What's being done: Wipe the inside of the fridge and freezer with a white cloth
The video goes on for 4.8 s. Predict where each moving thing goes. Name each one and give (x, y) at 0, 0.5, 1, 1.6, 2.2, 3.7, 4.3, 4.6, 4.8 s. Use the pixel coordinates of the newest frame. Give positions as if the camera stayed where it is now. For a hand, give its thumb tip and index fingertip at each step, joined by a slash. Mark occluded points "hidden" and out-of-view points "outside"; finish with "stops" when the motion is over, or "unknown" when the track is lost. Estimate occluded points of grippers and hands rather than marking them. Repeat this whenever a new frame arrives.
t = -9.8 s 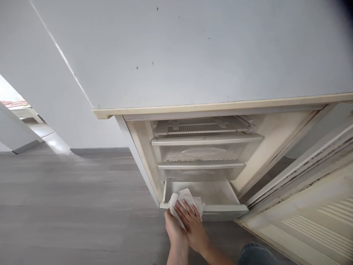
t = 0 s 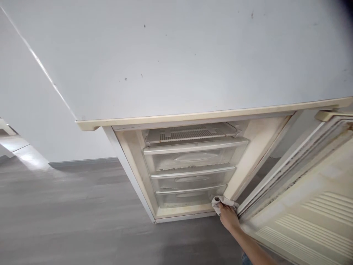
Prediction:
white cloth: (222, 203) hidden hidden hidden outside hidden hidden outside outside

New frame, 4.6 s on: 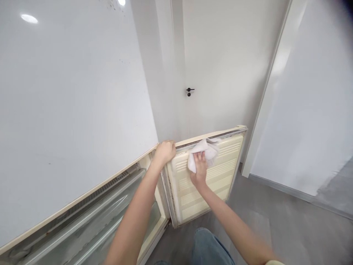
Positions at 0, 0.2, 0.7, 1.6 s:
white cloth: (202, 154) (179, 163) (200, 163) (227, 164)
right hand: (192, 168)/(193, 153) (171, 186)/(165, 169) (194, 178)/(189, 163) (212, 172)/(219, 159)

